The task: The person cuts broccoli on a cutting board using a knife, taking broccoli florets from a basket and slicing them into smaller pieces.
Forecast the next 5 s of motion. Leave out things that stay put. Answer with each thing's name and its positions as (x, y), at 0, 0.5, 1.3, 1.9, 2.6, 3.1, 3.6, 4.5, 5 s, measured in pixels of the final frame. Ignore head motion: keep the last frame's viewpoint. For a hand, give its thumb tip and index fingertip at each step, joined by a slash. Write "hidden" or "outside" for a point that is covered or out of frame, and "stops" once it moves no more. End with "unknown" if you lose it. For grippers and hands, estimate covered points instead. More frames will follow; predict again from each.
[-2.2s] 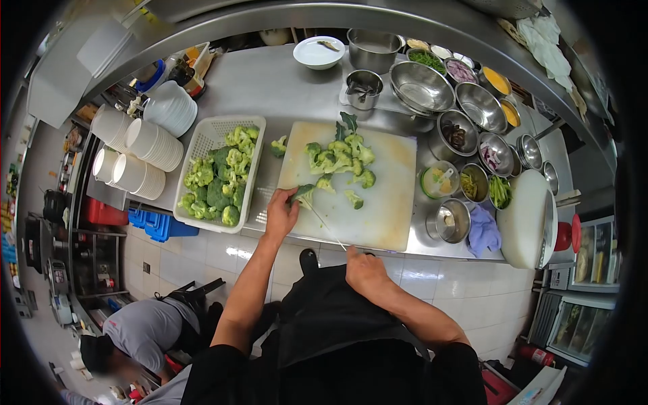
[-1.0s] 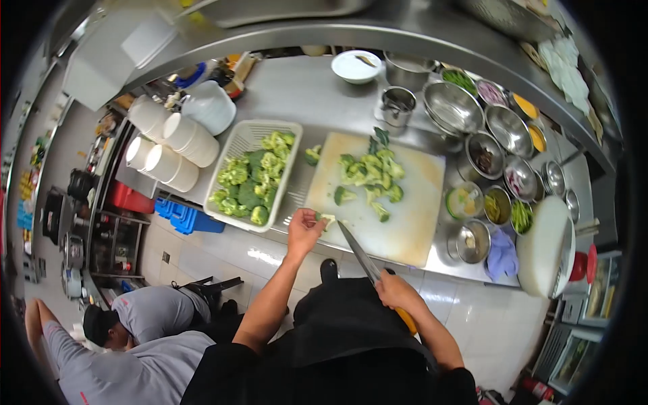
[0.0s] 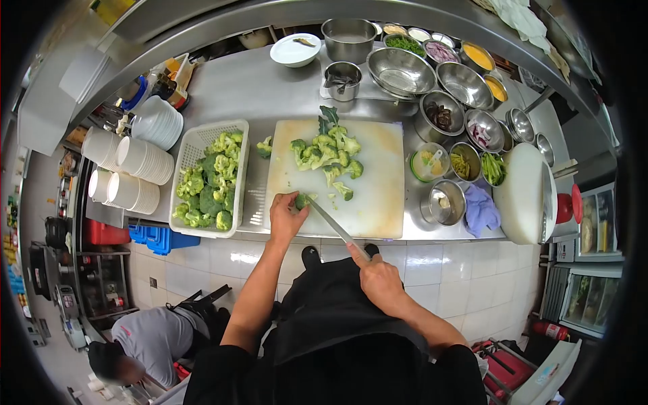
kitchen knife with orange handle: (349, 241) (354, 241) (346, 244) (348, 245) (342, 245) (334, 235) (337, 248) (337, 231) (331, 222)
broccoli floret: (264, 148) (264, 148) (264, 148) (275, 158) (293, 200) (291, 201) (277, 207) hidden hidden
broccoli floret: (299, 147) (299, 147) (299, 147) (299, 147) (299, 147) (299, 147) (299, 147) (284, 188) (289, 190)
left hand: (307, 208)/(297, 194) (310, 215)/(300, 204) (253, 145)/(233, 131) (276, 168)/(269, 152) (292, 206)/(289, 196) (295, 205)/(288, 194) (282, 210)/(269, 201) (287, 191)/(278, 180) (292, 196)/(285, 185)
right hand: (365, 268)/(352, 243) (367, 258)/(359, 231) (360, 261)/(352, 236) (362, 260)/(354, 236) (354, 259)/(344, 234) (354, 266)/(343, 239) (351, 261)/(340, 239) (358, 266)/(348, 236) (352, 255)/(340, 227)

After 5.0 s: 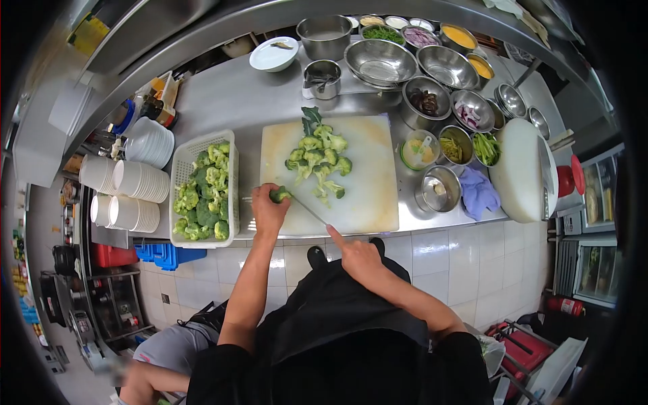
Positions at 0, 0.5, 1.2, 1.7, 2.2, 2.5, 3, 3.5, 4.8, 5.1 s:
kitchen knife with orange handle: (323, 222) (334, 229) (341, 236) (332, 234) (320, 239) (340, 228) (329, 228) (331, 236) (330, 228) (326, 227)
broccoli floret: (279, 194) (280, 200) (279, 205) (252, 197) hidden hidden hidden hidden hidden hidden
broccoli floret: (292, 164) (292, 164) (292, 164) (292, 164) (299, 166) (276, 189) (278, 195) (278, 212) hidden hidden
broccoli floret: hidden hidden hidden hidden hidden (292, 162) (292, 162) (292, 162) (278, 192) (283, 195)
left hand: (283, 200)/(275, 190) (281, 213)/(277, 205) (282, 213)/(274, 210) (259, 203)/(243, 191) (300, 174)/(298, 157) (278, 191)/(270, 185) (277, 200)/(270, 193) (277, 217)/(270, 209) (284, 199)/(272, 187) (289, 202)/(275, 189)
right hand: (348, 252)/(333, 226) (353, 254)/(334, 230) (360, 260)/(346, 234) (358, 265)/(342, 239) (333, 249)/(318, 226) (358, 257)/(347, 229) (356, 259)/(339, 232) (357, 261)/(341, 234) (355, 260)/(342, 234) (353, 256)/(337, 230)

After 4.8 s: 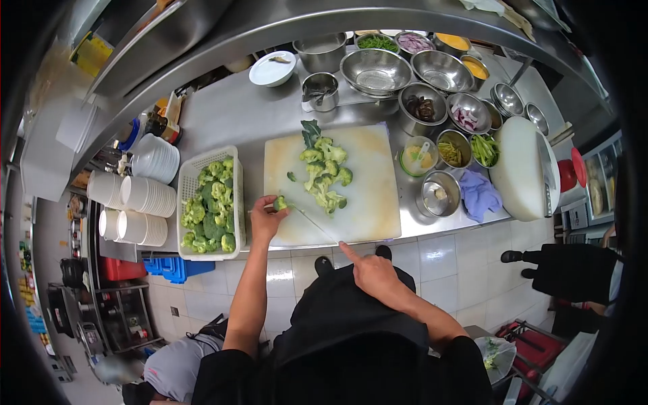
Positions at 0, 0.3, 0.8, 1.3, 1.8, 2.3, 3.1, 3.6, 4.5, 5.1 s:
kitchen knife with orange handle: (332, 237) (328, 236) (335, 238) (327, 234) (327, 233) (332, 230) (329, 238) (352, 236) (330, 226) (328, 243)
broccoli floret: hidden hidden hidden hidden hidden hidden hidden (304, 168) (285, 197) (283, 215)
left hand: (288, 211)/(276, 199) (292, 213)/(279, 201) (283, 196)/(276, 209) (285, 195)/(276, 207) (286, 197)/(277, 206) (293, 218)/(281, 211) (270, 177)/(263, 165) (305, 173)/(298, 167) (292, 199)/(281, 190) (285, 222)/(277, 213)
right hand: (358, 268)/(344, 242) (355, 264)/(339, 239) (359, 269)/(346, 243) (352, 266)/(339, 240) (352, 262)/(337, 236) (355, 256)/(343, 230) (348, 252)/(334, 230) (368, 249)/(357, 226) (355, 258)/(340, 231) (350, 263)/(335, 240)

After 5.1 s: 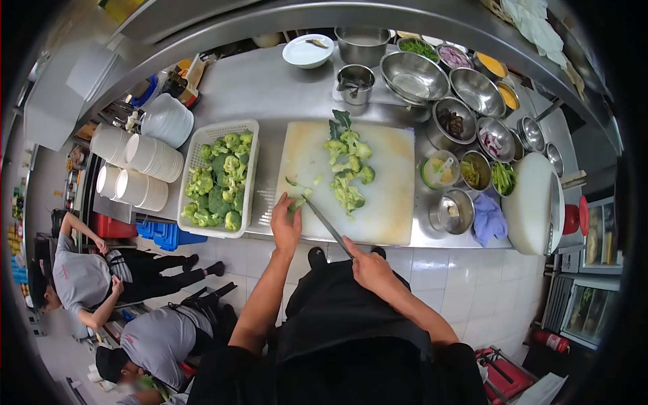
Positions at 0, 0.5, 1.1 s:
right hand: (358, 264)/(348, 239) (364, 279)/(352, 253) (357, 268)/(347, 243)

